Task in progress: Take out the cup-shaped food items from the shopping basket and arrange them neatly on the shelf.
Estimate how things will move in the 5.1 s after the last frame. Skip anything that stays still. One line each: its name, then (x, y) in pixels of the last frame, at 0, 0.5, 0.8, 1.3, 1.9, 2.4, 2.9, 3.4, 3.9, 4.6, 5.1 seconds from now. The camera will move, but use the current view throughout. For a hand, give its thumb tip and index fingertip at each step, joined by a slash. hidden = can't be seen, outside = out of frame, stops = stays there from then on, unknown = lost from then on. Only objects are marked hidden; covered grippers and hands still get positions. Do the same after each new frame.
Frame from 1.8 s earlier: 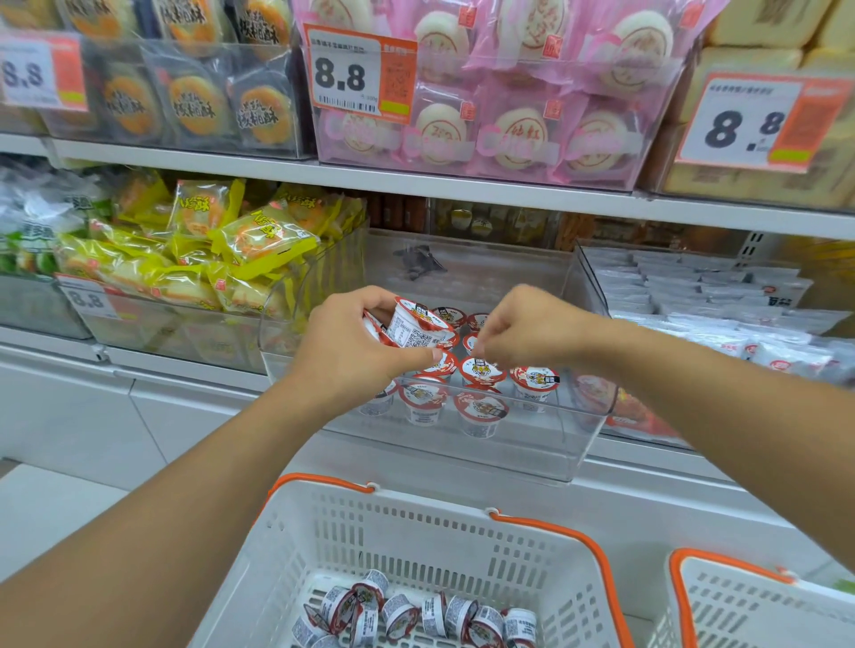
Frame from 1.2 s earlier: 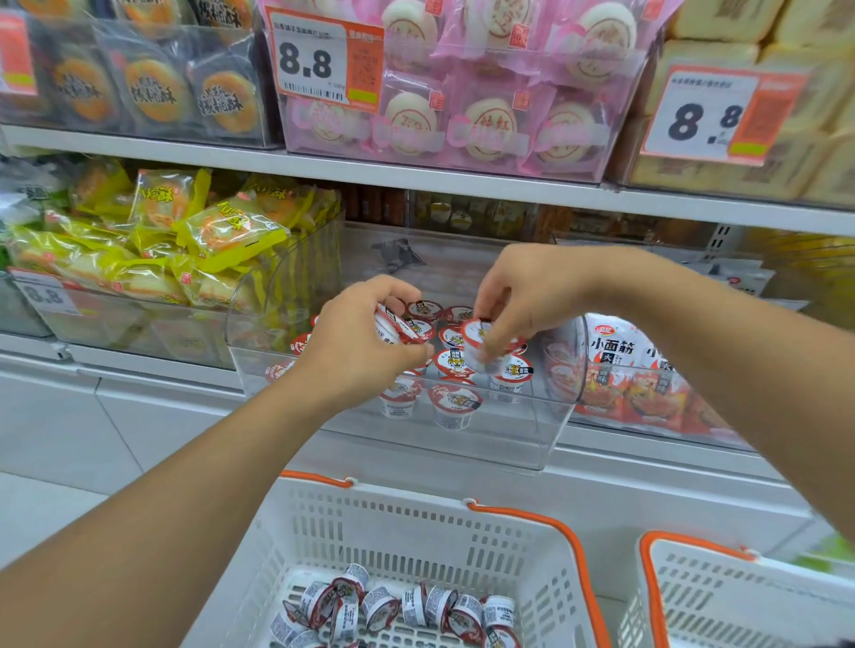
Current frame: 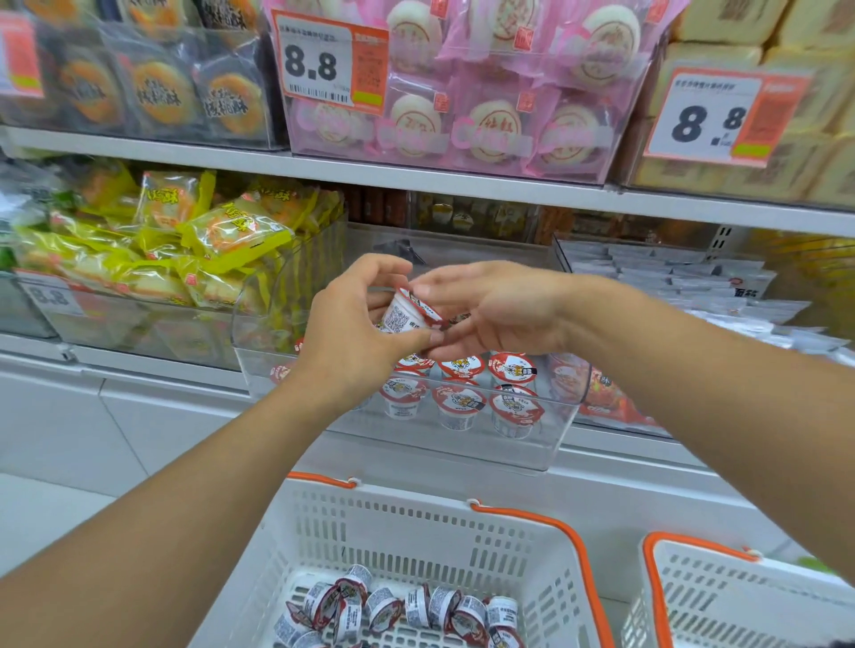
red-lidded food cup: (410, 314) (379, 287) (349, 290) stops
red-lidded food cup: hidden hidden hidden hidden hidden hidden outside (372, 643) (392, 318) (389, 278) (389, 283)
red-lidded food cup: hidden hidden hidden hidden hidden hidden hidden outside (451, 375) (417, 308) (432, 298)
red-lidded food cup: hidden hidden hidden hidden hidden hidden hidden (334, 644) (321, 309) (337, 262) (350, 271)
red-lidded food cup: hidden hidden hidden hidden hidden hidden hidden outside (255, 354) (322, 301) (342, 308)
left hand: (443, 342)/(413, 271) (336, 342)/(320, 360) (336, 340)/(319, 364) (293, 458)/(260, 466) outside outside outside (327, 645)/outside (310, 295)/(300, 340) (325, 243)/(328, 282) (339, 259)/(340, 280)
right hand: (416, 291)/(401, 303) (383, 287)/(383, 285) (353, 291)/(358, 290) (345, 523)/(328, 510) outside/(388, 603) outside outside outside (413, 355)/(396, 349) (383, 297)/(404, 291) (442, 292)/(439, 288)

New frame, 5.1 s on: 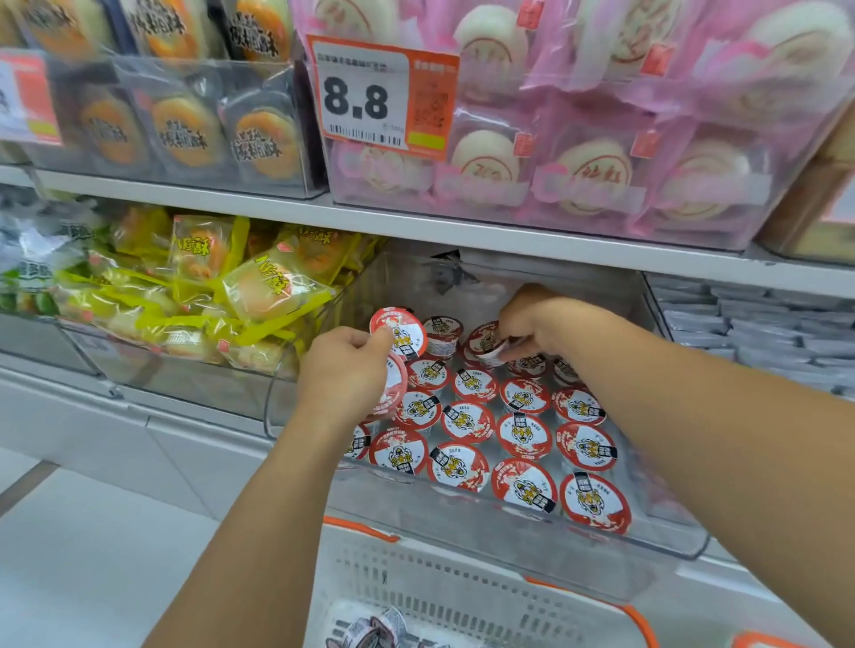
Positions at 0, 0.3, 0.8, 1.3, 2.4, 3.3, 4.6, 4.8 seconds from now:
red-lidded food cup: (398, 334) (393, 340) (455, 345) (527, 348) (530, 350) (526, 351) hidden hidden
red-lidded food cup: (389, 385) (382, 391) (429, 393) (447, 371) (577, 355) (581, 372) stops
left hand: (386, 320)/(387, 346) (379, 323)/(378, 350) (445, 327)/(442, 345) (481, 399)/(453, 369) (491, 411)/(475, 370) (499, 430)/(481, 390) outside outside
right hand: (501, 340)/(497, 329) (502, 340)/(513, 336) (448, 385)/(437, 339) (524, 373)/(533, 321) (579, 380)/(581, 329) (527, 372)/(501, 328) outside outside

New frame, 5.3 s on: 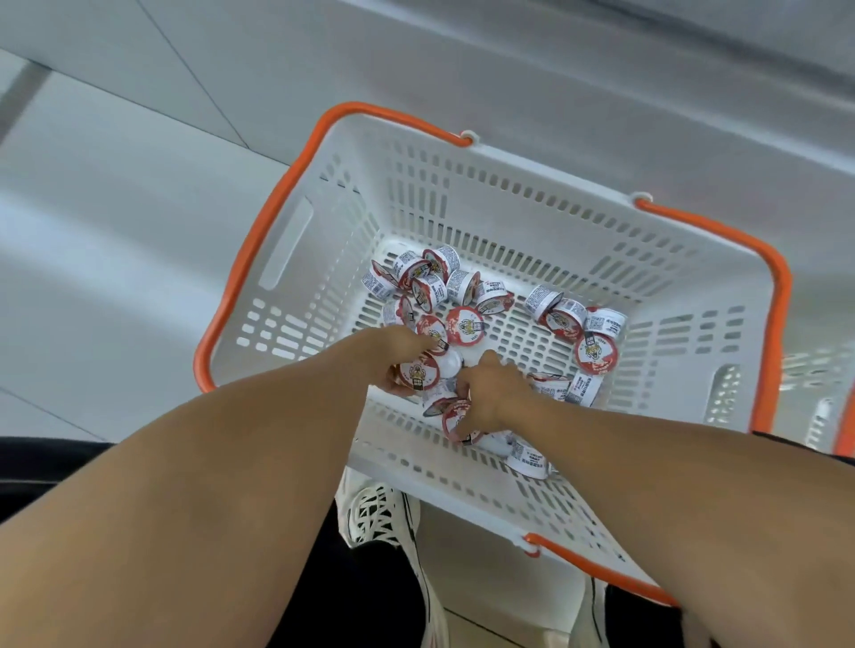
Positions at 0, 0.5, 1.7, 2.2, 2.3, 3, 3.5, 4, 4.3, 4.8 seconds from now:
red-lidded food cup: (458, 420) (461, 429) (688, 4) hidden outside hidden hidden hidden outside outside
red-lidded food cup: (430, 334) (418, 357) outside hidden hidden hidden hidden outside outside outside
red-lidded food cup: (417, 371) hidden (372, 111) hidden outside outside outside outside outside outside
left hand: (438, 344)/(424, 364) (423, 365)/(402, 373) outside/(379, 52) unknown
right hand: (453, 440)/(468, 402) (480, 454)/(448, 408) (619, 20)/(594, 93) unknown

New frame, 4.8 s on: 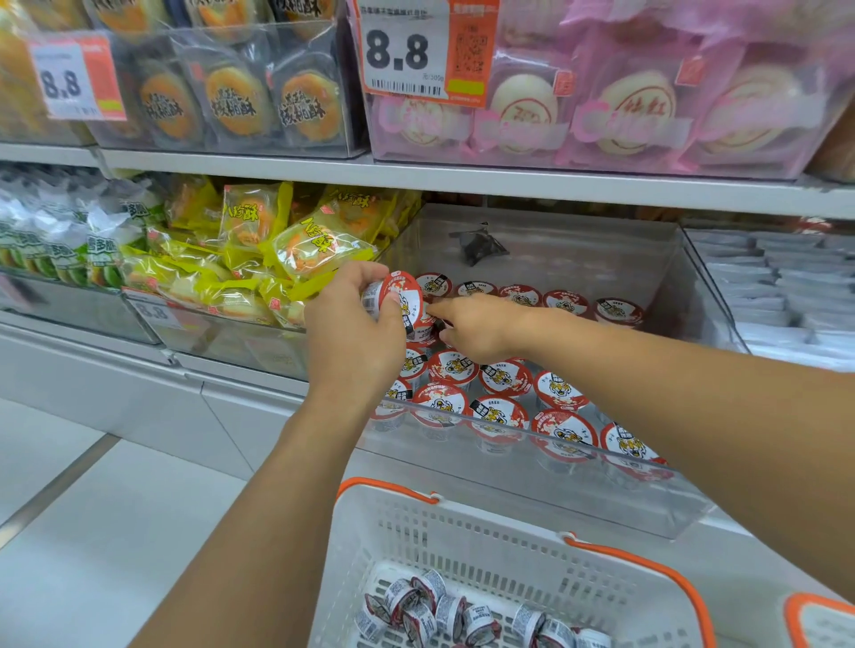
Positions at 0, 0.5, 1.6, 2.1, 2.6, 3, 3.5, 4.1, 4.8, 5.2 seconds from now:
red-lidded food cup: (395, 301) (455, 288) (517, 331) stops
red-lidded food cup: hidden hidden hidden hidden hidden hidden (562, 494) (560, 344) (568, 344) (570, 349)
red-lidded food cup: hidden hidden hidden hidden hidden outside (430, 497) (486, 365) (510, 350) (563, 334)
left hand: (390, 284)/(381, 262) (441, 273)/(451, 274) (469, 370)/(471, 369) outside outside outside (486, 481)/(483, 496) (530, 400)/(490, 358) (553, 384)/(509, 325) (575, 374)/(531, 301)
right hand: (445, 329)/(426, 308) (464, 285)/(456, 277) (491, 428)/(496, 413) outside outside outside (593, 552)/(555, 513) (572, 345)/(570, 328) (563, 335)/(561, 309) (554, 358)/(570, 341)

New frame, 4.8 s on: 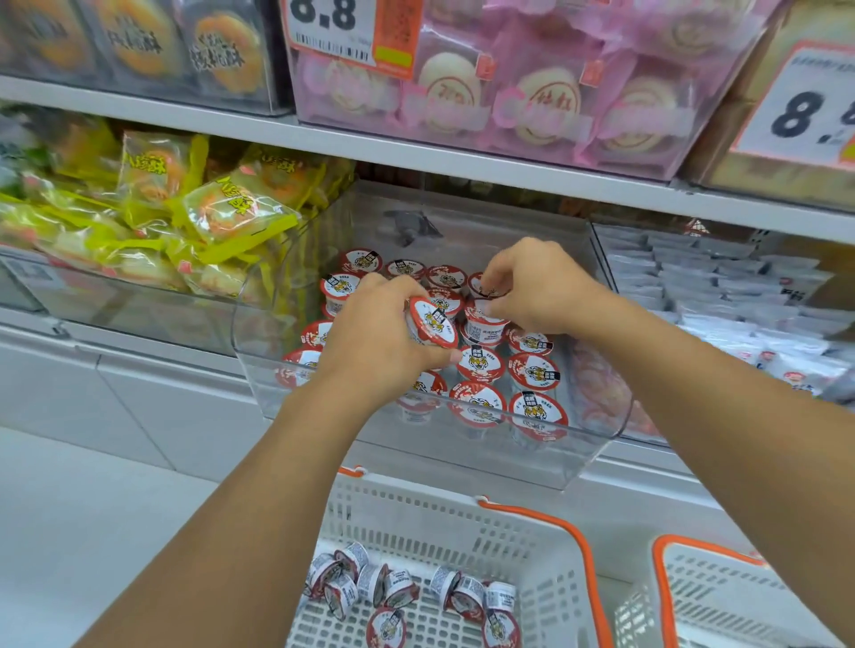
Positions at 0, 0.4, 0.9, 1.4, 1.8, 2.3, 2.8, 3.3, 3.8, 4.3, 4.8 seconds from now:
red-lidded food cup: (432, 323) (477, 309) (533, 330) (532, 329) (536, 321) stops
red-lidded food cup: hidden hidden hidden hidden hidden hidden hidden outside outside (404, 634) (439, 600)
red-lidded food cup: hidden hidden hidden hidden hidden hidden hidden outside outside outside (345, 586)
left hand: (468, 355)/(432, 299) (488, 346)/(453, 277) (466, 339)/(444, 319) (463, 335)/(446, 324) (355, 610)/(319, 606) outside/(258, 627) outside outside outside (370, 647)/(387, 614) (362, 604)/(358, 533)
right hand: (481, 311)/(481, 288) (470, 331)/(486, 316) (528, 355)/(528, 307) (524, 333)/(548, 309) outside outside outside outside outside (402, 635)/(394, 626) (422, 579)/(419, 551)

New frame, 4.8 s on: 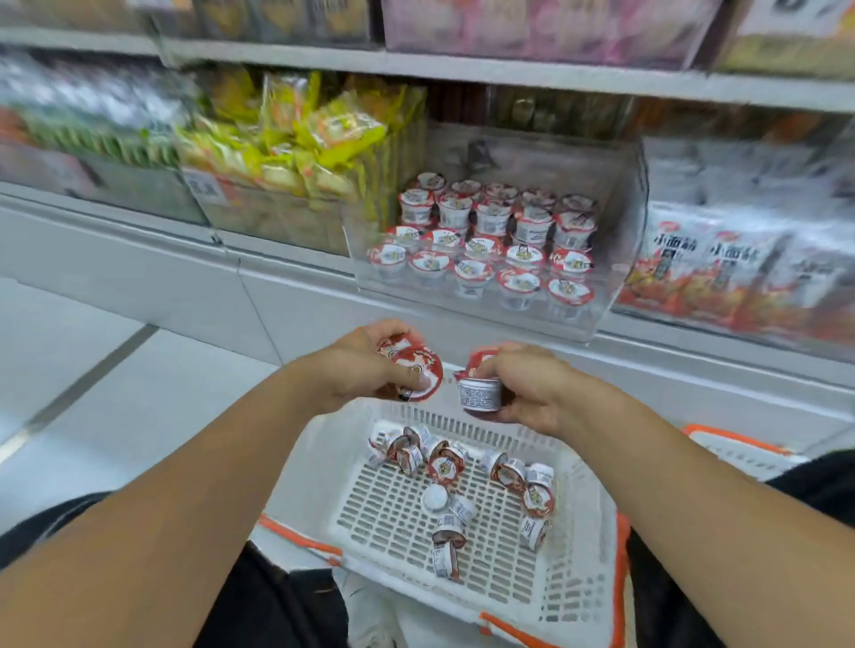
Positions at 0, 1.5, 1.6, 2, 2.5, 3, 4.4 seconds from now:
red-lidded food cup: (481, 390) (436, 229) (444, 223) (444, 229) (447, 233) (444, 227) (486, 231)
red-lidded food cup: (484, 361) (405, 227) stops
red-lidded food cup: (417, 374) (386, 169) (384, 168) (399, 176) (409, 176) (418, 179) (532, 226)
red-lidded food cup: (394, 347) (368, 149) (365, 148) (381, 161) (384, 165) (390, 170) (436, 188)
left hand: (428, 384)/(426, 346) (398, 164)/(380, 118) (395, 162)/(377, 118) (407, 174)/(393, 129) (422, 169)/(391, 136) (435, 171)/(400, 152) (436, 179)/(421, 167)
right hand: (469, 378)/(467, 357) (436, 209)/(426, 212) (440, 206)/(435, 209) (441, 208)/(435, 201) (461, 218)/(460, 213) (446, 232)/(447, 222) (500, 218)/(508, 215)

